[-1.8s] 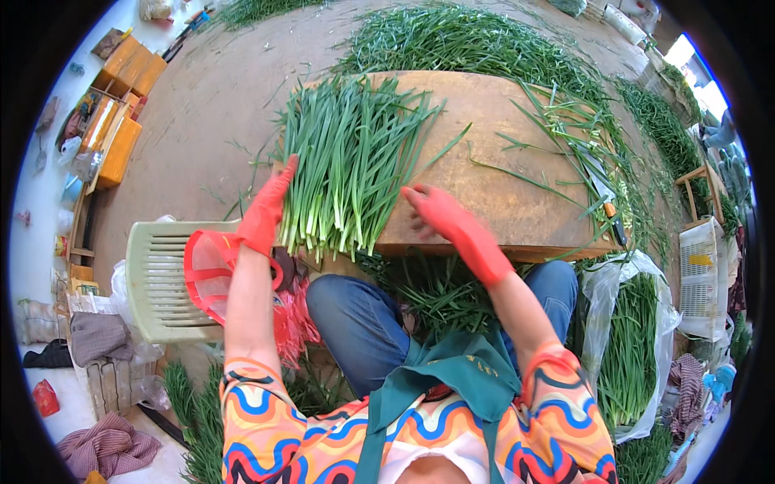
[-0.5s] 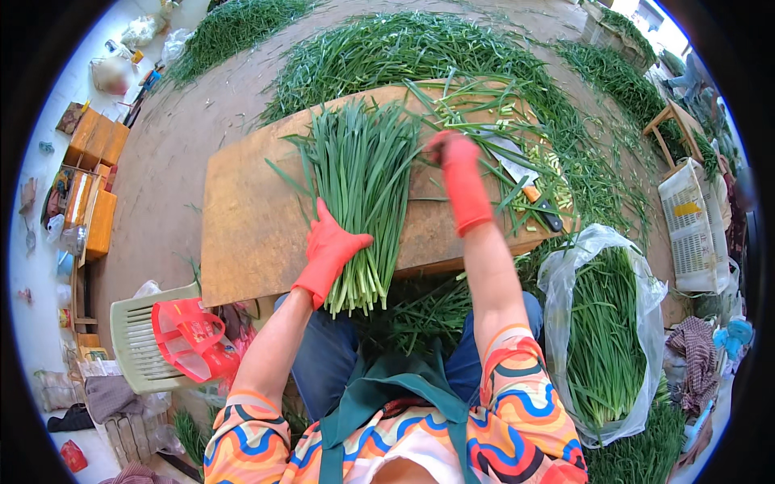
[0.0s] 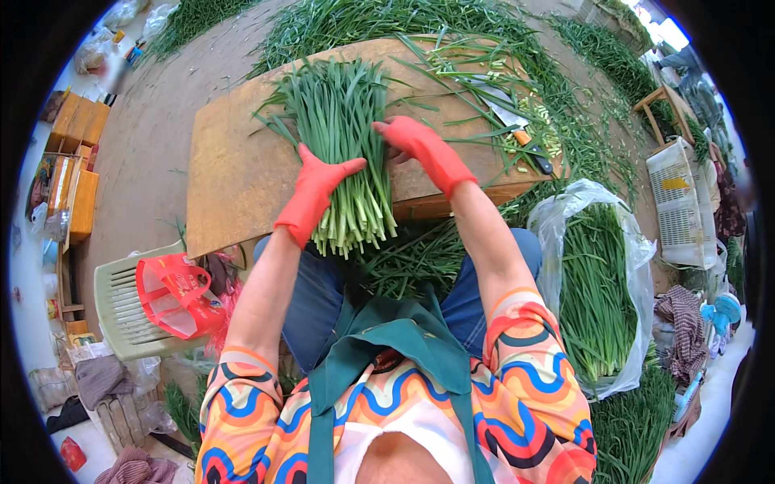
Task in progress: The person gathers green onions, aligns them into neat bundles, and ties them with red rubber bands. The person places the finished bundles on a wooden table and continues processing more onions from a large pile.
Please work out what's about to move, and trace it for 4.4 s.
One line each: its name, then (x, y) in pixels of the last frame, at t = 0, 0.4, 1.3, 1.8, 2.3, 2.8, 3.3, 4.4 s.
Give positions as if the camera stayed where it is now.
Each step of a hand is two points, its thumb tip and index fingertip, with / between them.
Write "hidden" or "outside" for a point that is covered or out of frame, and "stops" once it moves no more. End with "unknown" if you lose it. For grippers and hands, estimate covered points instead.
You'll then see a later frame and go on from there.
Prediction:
bunch of green onions: (341, 148) (341, 152) (328, 158) (326, 151) (333, 161) stops
red plastic tie string: hidden hidden hidden hidden hidden hidden (322, 272) (345, 239)
left hand: (354, 162)/(302, 144) (319, 150)/(283, 148) (329, 228)/(318, 213) (307, 298)/(302, 297) (258, 321)/(268, 319) (240, 329)/(253, 325) (279, 266)/(299, 262) (289, 235)/(297, 237)
right hand: (373, 126)/(383, 132) (359, 281)/(355, 271) (370, 217)/(380, 225) (331, 172)/(342, 178) (263, 322)/(267, 319) (235, 321)/(242, 320) (384, 268)/(378, 269) (411, 221)/(412, 228)

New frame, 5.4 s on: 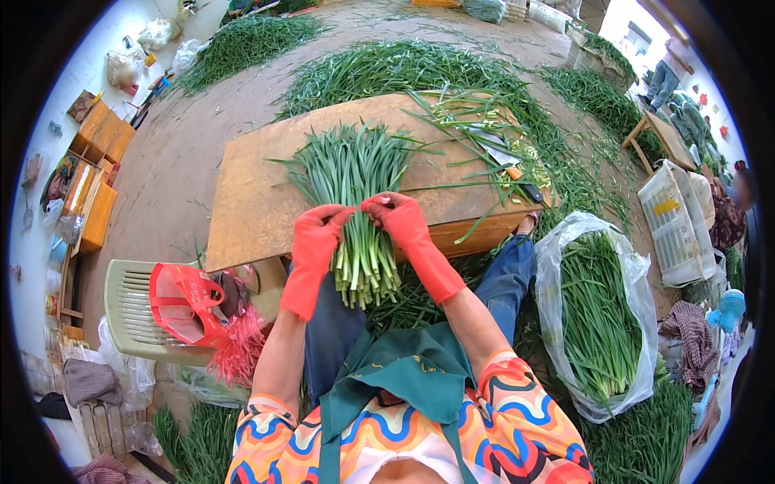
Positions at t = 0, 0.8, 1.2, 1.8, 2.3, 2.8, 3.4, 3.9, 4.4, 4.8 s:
bunch of green onions: (355, 200) (352, 194) (357, 197) (365, 198) (372, 201) (365, 205) stops
red plastic tie string: (358, 208) (362, 219) (358, 219) (381, 241) (380, 237) (365, 234) (370, 240) (372, 240) (368, 233) (372, 229)
left hand: (346, 210)/(346, 209) (358, 211)/(351, 217) (337, 224)/(320, 210) (382, 234)/(341, 210) (376, 234)/(347, 217) (334, 229)/(334, 224) (331, 230)/(330, 231) (332, 233)/(330, 227) (326, 232)/(325, 232) (340, 232)/(337, 226)
right hand: (364, 207)/(364, 205) (371, 220)/(372, 216) (371, 198)/(368, 200) (459, 187)/(449, 184) (432, 235)/(426, 239) (397, 222)/(399, 221) (437, 256)/(430, 258) (430, 234)/(424, 234) (408, 219)/(405, 218) (404, 218)/(403, 218)

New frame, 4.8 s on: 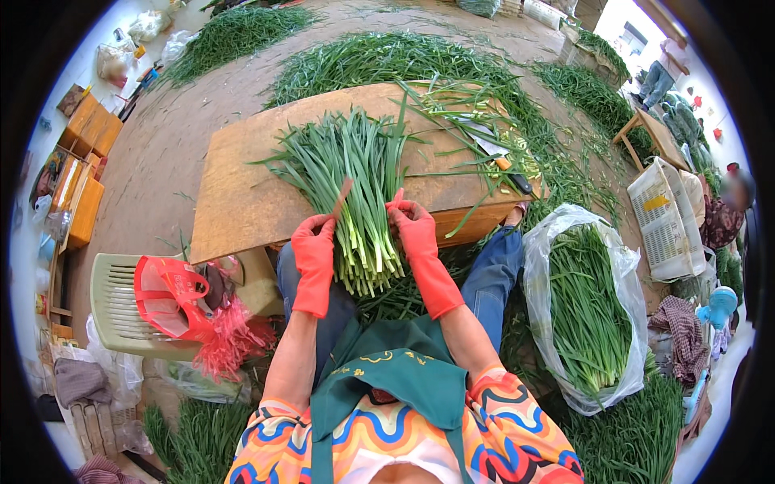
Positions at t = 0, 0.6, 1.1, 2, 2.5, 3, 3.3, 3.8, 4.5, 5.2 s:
bunch of green onions: (354, 194) (350, 187) (351, 186) (351, 177) (347, 182) (370, 187) (372, 195) (374, 188) (357, 126) (343, 88)
red plastic tie string: (361, 218) (369, 207) (370, 206) (357, 210) (366, 216) (377, 233) (386, 246) (375, 245) (352, 199) (361, 180)
left hand: (329, 220)/(325, 214) (361, 203)/(360, 200) (369, 207)/(357, 206) (350, 206)/(347, 203) (369, 229)/(339, 209) (373, 258)/(368, 240) (374, 250)/(376, 237) (381, 249)/(396, 245) (377, 200)/(363, 163) (355, 108)/(341, 90)
right hand: (394, 207)/(393, 207) (371, 205)/(373, 212) (375, 209)/(375, 208) (365, 190)/(365, 193) (323, 211)/(319, 205) (285, 233)/(285, 230) (280, 253)/(281, 252) (281, 276)/(274, 273) (369, 176)/(385, 141) (339, 92)/(346, 77)

